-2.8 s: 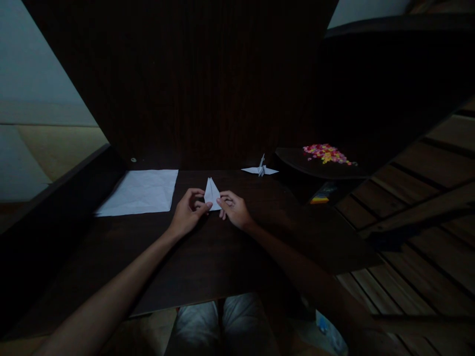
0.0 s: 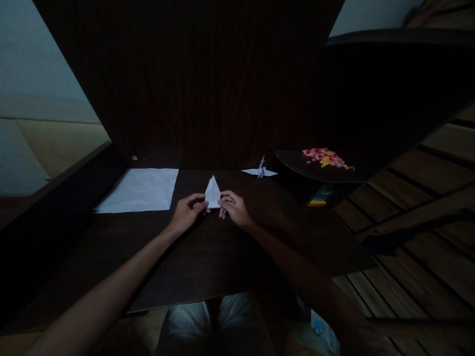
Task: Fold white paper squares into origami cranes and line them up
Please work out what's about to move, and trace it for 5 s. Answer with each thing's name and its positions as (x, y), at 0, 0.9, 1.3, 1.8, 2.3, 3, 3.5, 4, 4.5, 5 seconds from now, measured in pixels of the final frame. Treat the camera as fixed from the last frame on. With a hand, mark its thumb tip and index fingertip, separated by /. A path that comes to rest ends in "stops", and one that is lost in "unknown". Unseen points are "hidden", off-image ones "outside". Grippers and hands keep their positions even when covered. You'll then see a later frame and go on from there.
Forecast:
left hand: (209, 203)/(209, 198) (209, 204)/(208, 199) (210, 205)/(208, 198) (209, 203)/(208, 197) (207, 201)/(200, 194) (216, 208)/(213, 198) (213, 205)/(213, 198) (209, 204)/(204, 190) (211, 205)/(207, 190) (211, 204)/(207, 187)

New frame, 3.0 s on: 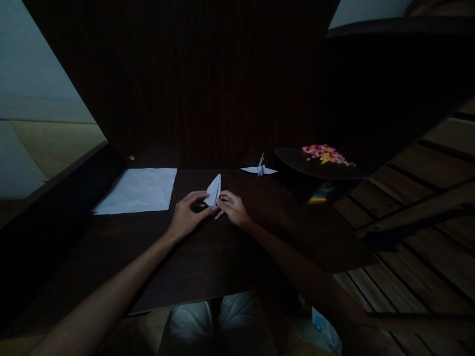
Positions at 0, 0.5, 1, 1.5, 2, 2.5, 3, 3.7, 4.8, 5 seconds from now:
left hand: (215, 207)/(212, 197) (212, 204)/(212, 197) (208, 203)/(203, 189) (211, 204)/(205, 189) (210, 203)/(206, 186) (212, 203)/(211, 198) (211, 202)/(209, 201) (210, 202)/(207, 199) (214, 204)/(211, 192) (212, 204)/(203, 182)
right hand: (216, 201)/(215, 198) (214, 202)/(216, 196) (215, 202)/(219, 195) (215, 204)/(220, 188) (214, 204)/(216, 188) (217, 203)/(215, 200) (214, 202)/(214, 201) (214, 203)/(219, 191) (214, 203)/(221, 185) (214, 202)/(218, 187)

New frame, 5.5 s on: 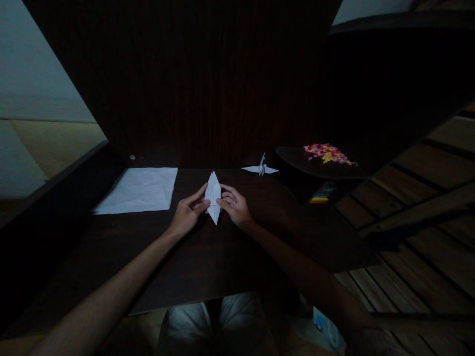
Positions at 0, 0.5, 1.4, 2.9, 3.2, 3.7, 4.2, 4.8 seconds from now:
white paper folded into an origami crane: (214, 198) (215, 198) (214, 200) (214, 203) (213, 203) (210, 201) (211, 205) (212, 212)
left hand: (212, 201)/(209, 185) (212, 201)/(209, 186) (208, 202)/(212, 199) (217, 205)/(212, 199) (217, 206)/(213, 200) (212, 200)/(209, 199) (213, 202)/(212, 201) (211, 208)/(214, 208)
right hand: (217, 201)/(218, 186) (219, 199)/(219, 194) (223, 199)/(220, 199) (218, 200)/(225, 196) (217, 201)/(224, 195) (219, 199)/(221, 197) (216, 203)/(217, 198) (216, 204)/(215, 202)

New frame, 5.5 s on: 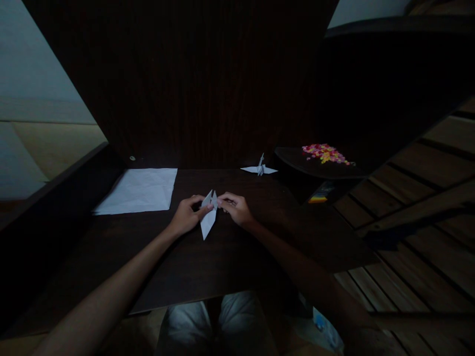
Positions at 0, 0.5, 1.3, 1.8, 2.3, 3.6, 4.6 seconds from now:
left hand: (213, 206)/(213, 205) (215, 209)/(216, 205) (215, 207)/(215, 206) (215, 208)/(215, 206) (214, 203)/(213, 200) (216, 218)/(218, 214) (217, 209)/(214, 209)
right hand: (217, 201)/(216, 203) (218, 204)/(218, 203) (217, 203)/(216, 199) (217, 201)/(217, 200) (220, 197)/(219, 194) (218, 210)/(220, 217) (218, 208)/(221, 205)

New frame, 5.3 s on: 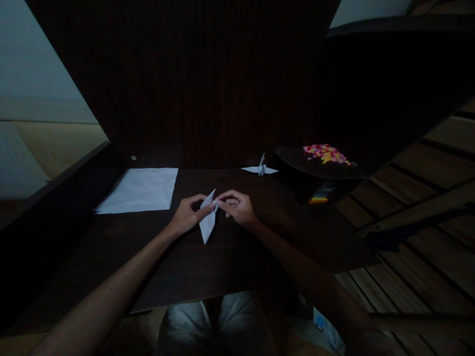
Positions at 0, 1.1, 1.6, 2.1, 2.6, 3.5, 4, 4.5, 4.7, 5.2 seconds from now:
white paper folded into an origami crane: (209, 214) (206, 210) (206, 210) (207, 209) (209, 207) (214, 205) (216, 206) stops
left hand: (216, 206)/(215, 204) (214, 201)/(211, 202) (214, 201)/(211, 204) (212, 200)/(210, 202) (210, 198)/(209, 199) (212, 205)/(211, 203) (215, 208)/(215, 205) (215, 210)/(208, 197) (216, 211)/(206, 199) (219, 210)/(216, 213)
right hand: (217, 203)/(219, 200) (218, 202)/(219, 201) (218, 202)/(219, 203) (219, 201)/(220, 202) (221, 197)/(223, 199) (222, 194)/(224, 199) (216, 205)/(216, 199) (217, 200)/(223, 204) (216, 203)/(221, 209) (217, 200)/(225, 209)

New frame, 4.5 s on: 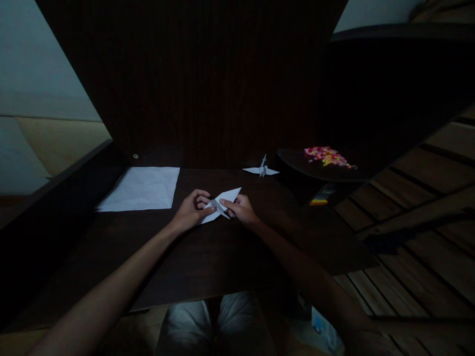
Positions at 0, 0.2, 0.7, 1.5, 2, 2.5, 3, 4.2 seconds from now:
left hand: (217, 210)/(209, 197) (218, 211)/(208, 199) (221, 210)/(217, 213) stops
right hand: (219, 200)/(224, 205) (217, 203)/(222, 209) (219, 201)/(226, 209) (220, 199)/(225, 208) (222, 197)/(222, 203) (224, 196)/(225, 201) (226, 194)/(227, 199) (228, 192)/(231, 198)

